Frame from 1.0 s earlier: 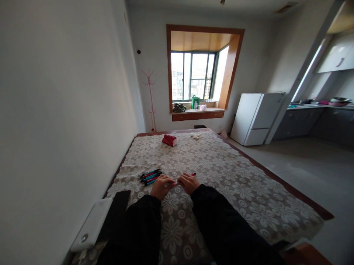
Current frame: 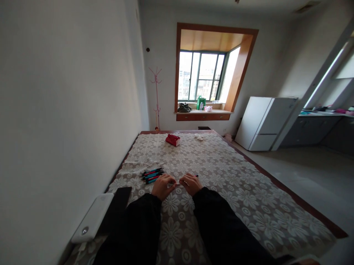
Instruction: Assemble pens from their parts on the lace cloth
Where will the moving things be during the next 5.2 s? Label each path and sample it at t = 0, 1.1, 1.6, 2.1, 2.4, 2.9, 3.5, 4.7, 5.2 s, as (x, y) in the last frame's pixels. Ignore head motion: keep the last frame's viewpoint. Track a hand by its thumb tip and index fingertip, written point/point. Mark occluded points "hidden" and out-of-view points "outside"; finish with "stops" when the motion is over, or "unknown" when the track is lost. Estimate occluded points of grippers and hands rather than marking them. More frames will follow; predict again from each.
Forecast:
red and black pen: (190, 178) (188, 177) (184, 179) (181, 182) (183, 179) (188, 175) (191, 174) (178, 181) (178, 183)
right hand: (182, 181)/(180, 182) (188, 179)/(186, 180) (181, 182)/(179, 183) (179, 185)/(178, 184) (183, 177)/(182, 171) (188, 172)/(190, 169) (193, 168)/(193, 167) (180, 184)/(177, 181) (179, 184)/(179, 185)

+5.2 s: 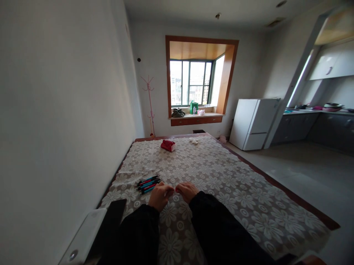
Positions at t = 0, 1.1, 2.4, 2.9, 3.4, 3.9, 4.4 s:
right hand: (177, 191)/(177, 192) (176, 193)/(176, 193) (182, 188)/(181, 189) (179, 191)/(178, 191) (179, 190)/(178, 191) (177, 190)/(176, 191) (182, 186)/(181, 188)

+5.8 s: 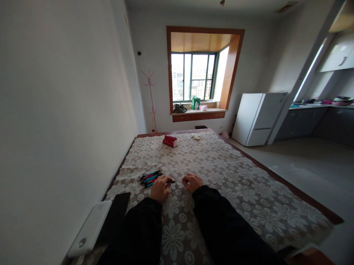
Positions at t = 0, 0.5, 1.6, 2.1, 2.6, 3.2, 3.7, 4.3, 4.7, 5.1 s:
red and black pen: (171, 182) (171, 182) (178, 183) (177, 182) (178, 181) (178, 179) (178, 180) (176, 177) (178, 176) (181, 180)
left hand: (170, 184)/(173, 182) (170, 184)/(173, 182) (173, 185)/(177, 182) (173, 184)/(176, 182) (172, 183)/(176, 181) (171, 178)/(171, 183) (171, 178)/(171, 183) (166, 175)/(164, 186) (170, 178)/(171, 181) (160, 185)/(163, 179)
right hand: (184, 181)/(183, 183) (183, 182)/(182, 183) (180, 186)/(178, 181) (181, 182)/(181, 182) (182, 180)/(182, 183) (181, 179)/(181, 180) (181, 180)/(180, 181) (184, 176)/(184, 177) (186, 173)/(187, 178) (188, 180)/(185, 176)

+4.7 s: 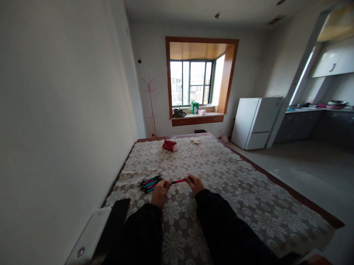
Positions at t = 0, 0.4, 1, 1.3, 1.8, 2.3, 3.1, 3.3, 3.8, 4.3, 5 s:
red and black pen: (178, 181) (181, 185) (187, 175) (188, 178) (189, 175) (192, 173) (189, 175) stops
blue pen: hidden hidden (161, 183) (162, 184) (167, 181) (175, 186) stops
left hand: (170, 182)/(171, 186) (160, 190)/(163, 184) (159, 189)/(162, 183) (161, 188)/(164, 184) (167, 182)/(168, 180) (172, 187)/(177, 186) stops
right hand: (186, 177)/(186, 183) (188, 185)/(185, 180) (188, 181)/(186, 176) (187, 184)/(186, 181) (185, 182)/(185, 180) (187, 176)/(190, 176) (185, 179)/(188, 178) stops

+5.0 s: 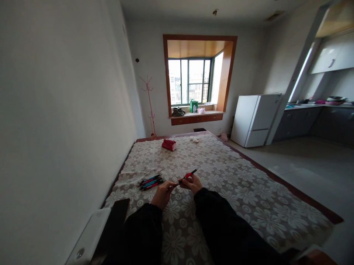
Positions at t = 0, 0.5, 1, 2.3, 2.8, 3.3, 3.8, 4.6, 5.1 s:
red and black pen: (188, 175) (190, 175) (191, 170) (203, 171) stops
right hand: (183, 180)/(187, 177) (183, 179)/(187, 178) (188, 174)/(188, 174) (181, 186)/(182, 187) (182, 186)/(182, 187) (182, 187)/(181, 187) (182, 189)/(181, 187) (183, 187)/(180, 186) (181, 189)/(179, 188)

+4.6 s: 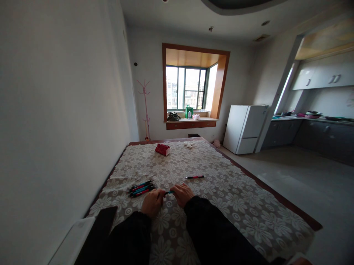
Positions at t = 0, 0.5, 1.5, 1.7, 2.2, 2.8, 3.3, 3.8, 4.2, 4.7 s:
blue pen: (169, 192) (170, 194) (178, 193) (177, 193) (178, 195) hidden hidden hidden hidden (179, 190)
left hand: (164, 191)/(165, 198) (166, 195)/(168, 197) (162, 192)/(164, 189) (165, 196)/(167, 194) (160, 194)/(161, 192) (162, 196)/(165, 195) (162, 199)/(164, 196) (157, 197)/(163, 192) stops
right hand: (174, 193)/(171, 192) (172, 196)/(170, 195) (176, 192)/(175, 193) (175, 193)/(174, 194) (177, 195)/(175, 195) (171, 197)/(171, 197) (182, 190)/(178, 187) (175, 195)/(171, 195) (175, 196)/(173, 196) (182, 192)/(177, 190)

